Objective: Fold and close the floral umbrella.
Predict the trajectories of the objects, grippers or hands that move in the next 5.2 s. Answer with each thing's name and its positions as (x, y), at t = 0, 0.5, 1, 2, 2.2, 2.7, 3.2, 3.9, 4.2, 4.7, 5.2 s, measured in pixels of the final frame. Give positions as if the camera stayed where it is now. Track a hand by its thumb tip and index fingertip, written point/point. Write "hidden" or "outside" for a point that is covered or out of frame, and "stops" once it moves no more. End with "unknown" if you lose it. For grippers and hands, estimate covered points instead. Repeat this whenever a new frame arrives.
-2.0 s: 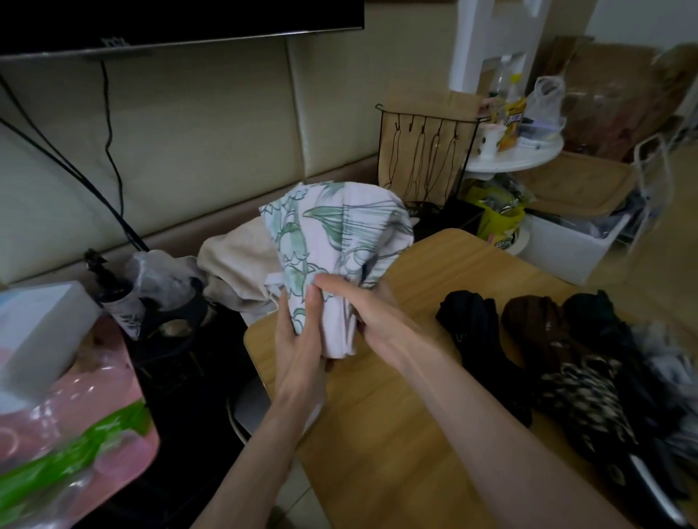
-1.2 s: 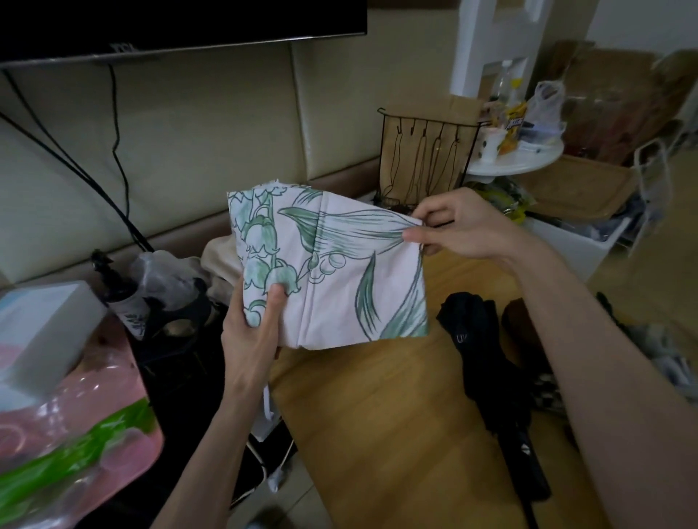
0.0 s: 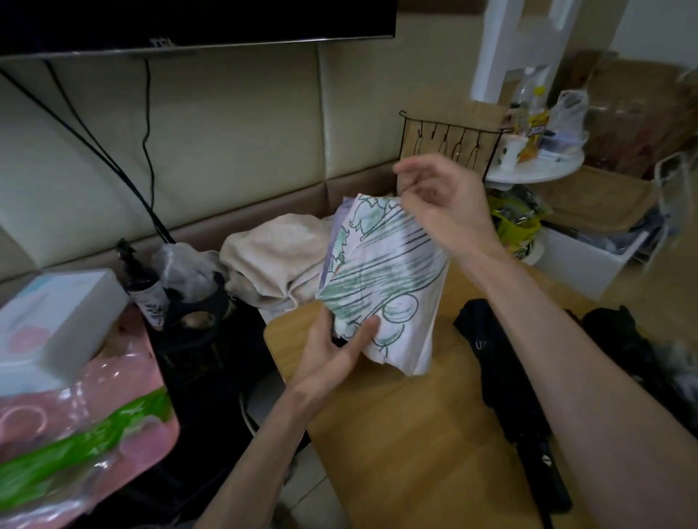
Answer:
white umbrella with green floral print: (380, 286) (367, 277) (363, 276) (353, 273) (350, 273) (347, 268) (345, 272) (342, 265) (335, 265) (331, 263) (321, 258)
left hand: (379, 321)/(358, 294) (384, 317)/(299, 259) (341, 297)/(329, 253) (316, 289)/(315, 292) (307, 285)/(314, 305) (302, 282)/(310, 322) (300, 285)/(308, 324) (300, 282)/(303, 309) (295, 280)/(300, 302) (294, 281)/(294, 298) (285, 278)/(287, 297)
right hand: (403, 203)/(393, 175) (363, 205)/(376, 201) (364, 179)/(373, 173) (428, 235)/(421, 237) (440, 235)/(423, 235) (437, 246)/(427, 236) (435, 261)/(428, 265) (449, 249)/(442, 246) (426, 258)/(430, 247) (425, 249)/(416, 254) (408, 250)/(415, 284)

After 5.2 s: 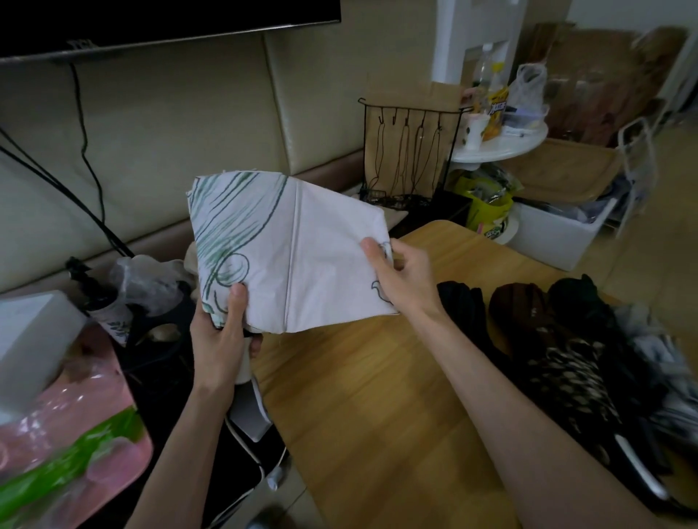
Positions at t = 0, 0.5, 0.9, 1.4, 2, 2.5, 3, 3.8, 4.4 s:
white umbrella with green floral print: (275, 257) (284, 267) (282, 258) (278, 242) (264, 243) (279, 254) (294, 264) (329, 265) (319, 263)
left hand: (239, 282)/(245, 301) (326, 339)/(307, 291) (282, 293)/(282, 289) (252, 273)/(258, 277) (242, 277)/(241, 280) (322, 302)/(291, 279) (307, 302)/(297, 309) (293, 294)/(295, 254) (317, 296)/(306, 311)
right hand: (363, 240)/(376, 274) (292, 210)/(285, 214) (277, 266)/(289, 236) (367, 247)/(353, 243) (359, 228)/(356, 228) (261, 247)/(250, 255) (286, 201)/(302, 191) (333, 222)/(348, 215) (320, 167)/(325, 195)

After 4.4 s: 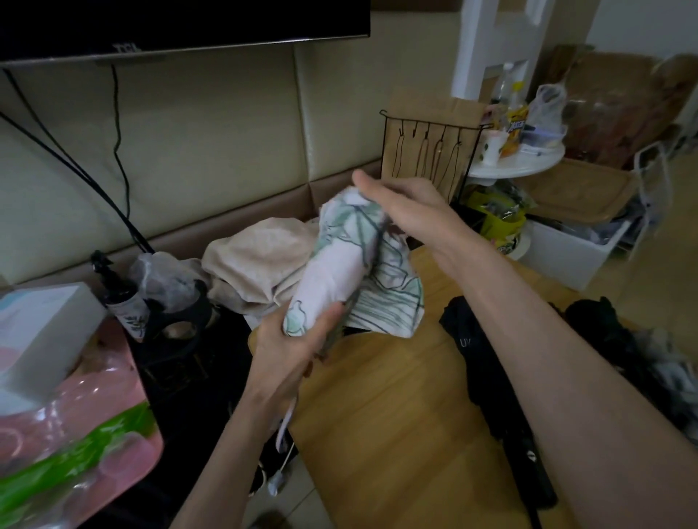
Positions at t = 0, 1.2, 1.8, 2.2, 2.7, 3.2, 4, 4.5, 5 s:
white umbrella with green floral print: (344, 270) (310, 249) (294, 247) (290, 249) (295, 249) (302, 251) (309, 258) (313, 261) (317, 261)
left hand: (341, 304)/(326, 317) (282, 279)/(289, 305) (269, 277)/(277, 294) (269, 277)/(274, 295) (276, 281)/(280, 299) (280, 282)/(285, 298) (287, 287)/(280, 305) (286, 292)/(282, 307) (288, 294)/(284, 307)
right hand: (352, 178)/(353, 205) (387, 251)/(389, 220) (385, 242)/(382, 253) (412, 255)/(396, 267) (391, 242)/(384, 261) (391, 196)/(380, 225) (396, 249)/(398, 263) (403, 226)/(394, 225) (401, 219)/(403, 228)

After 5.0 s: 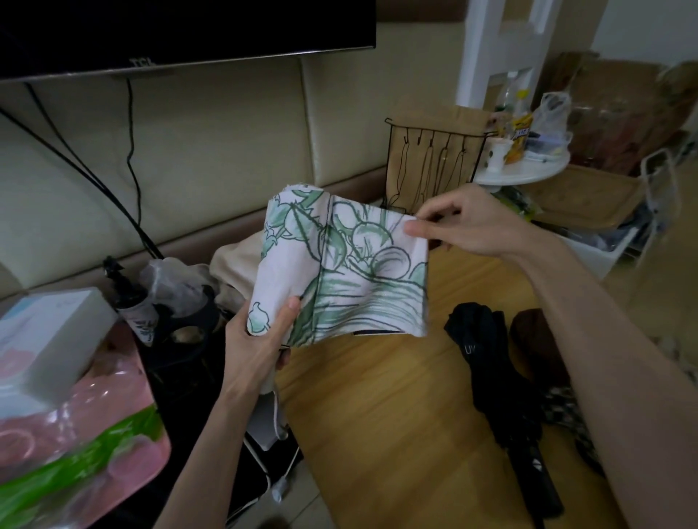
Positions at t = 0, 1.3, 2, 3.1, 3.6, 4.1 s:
white umbrella with green floral print: (323, 268) (360, 300) (370, 297) (320, 273) stops
left hand: (295, 300)/(290, 313) (356, 330)/(343, 335) (316, 310)/(326, 280) (302, 303)/(289, 290) (300, 306)/(291, 295) (289, 299)/(285, 286)
right hand: (406, 228)/(408, 236) (352, 231)/(357, 232) (388, 190)/(383, 194) (405, 241)/(384, 231) (377, 242)/(370, 233) (399, 237)/(394, 244)

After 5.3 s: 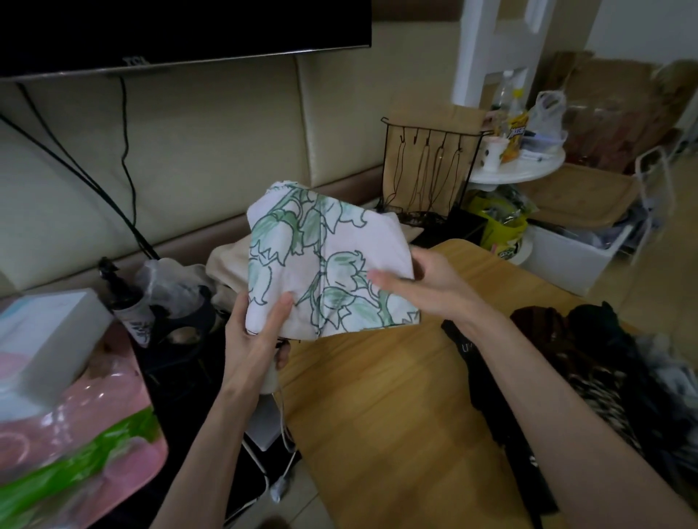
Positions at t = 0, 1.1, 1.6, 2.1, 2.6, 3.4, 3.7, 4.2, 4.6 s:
white umbrella with green floral print: (311, 267) (338, 295) (343, 296) (317, 272) (316, 276) (309, 268) (305, 265) (305, 261) (312, 268)
left hand: (286, 295)/(281, 290) (331, 312)/(316, 337) (329, 314)/(325, 337) (282, 294)/(317, 340) (279, 289)/(302, 344) (271, 290)/(297, 335) (262, 290)/(290, 335) (261, 288)/(289, 319) (268, 291)/(291, 335)
right hand: (372, 275)/(374, 266) (351, 242)/(360, 233) (339, 214)/(349, 225) (369, 258)/(378, 244) (376, 244)/(372, 240) (387, 246)/(414, 255) (369, 277)/(380, 273) (402, 268)/(396, 260) (388, 239)/(381, 241)

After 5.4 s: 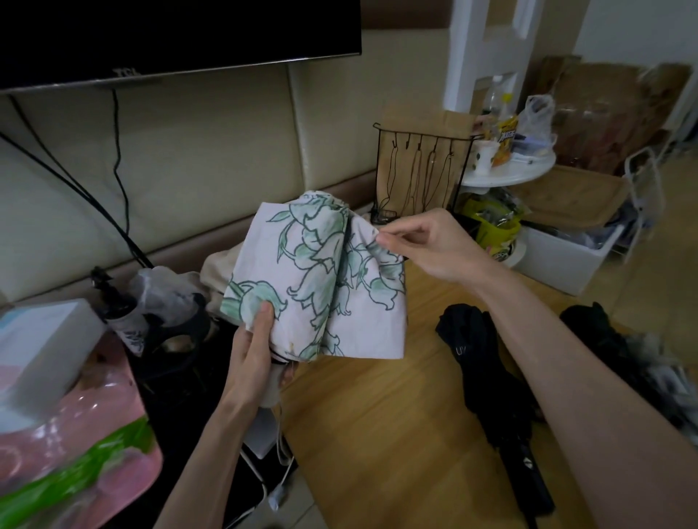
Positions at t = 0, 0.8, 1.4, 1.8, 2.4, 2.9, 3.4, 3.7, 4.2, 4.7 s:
white umbrella with green floral print: (312, 280) (311, 274) (309, 273) (310, 280) (322, 287) (324, 291) (320, 287) (324, 291) (306, 280) (356, 273)
left hand: (270, 299)/(290, 349) (270, 298)/(296, 350) (266, 298)/(295, 345) (312, 320)/(312, 330) (300, 307)/(317, 341) (307, 312)/(311, 342) (296, 310)/(302, 341) (305, 316)/(309, 336) (272, 304)/(301, 344) (336, 308)/(305, 301)
right hand: (379, 241)/(370, 233) (396, 229)/(391, 211) (382, 254)/(379, 247) (333, 248)/(325, 248) (367, 246)/(368, 241) (364, 231)/(366, 234) (358, 246)/(369, 245) (371, 244)/(372, 250) (388, 210)/(390, 199) (342, 284)/(368, 258)

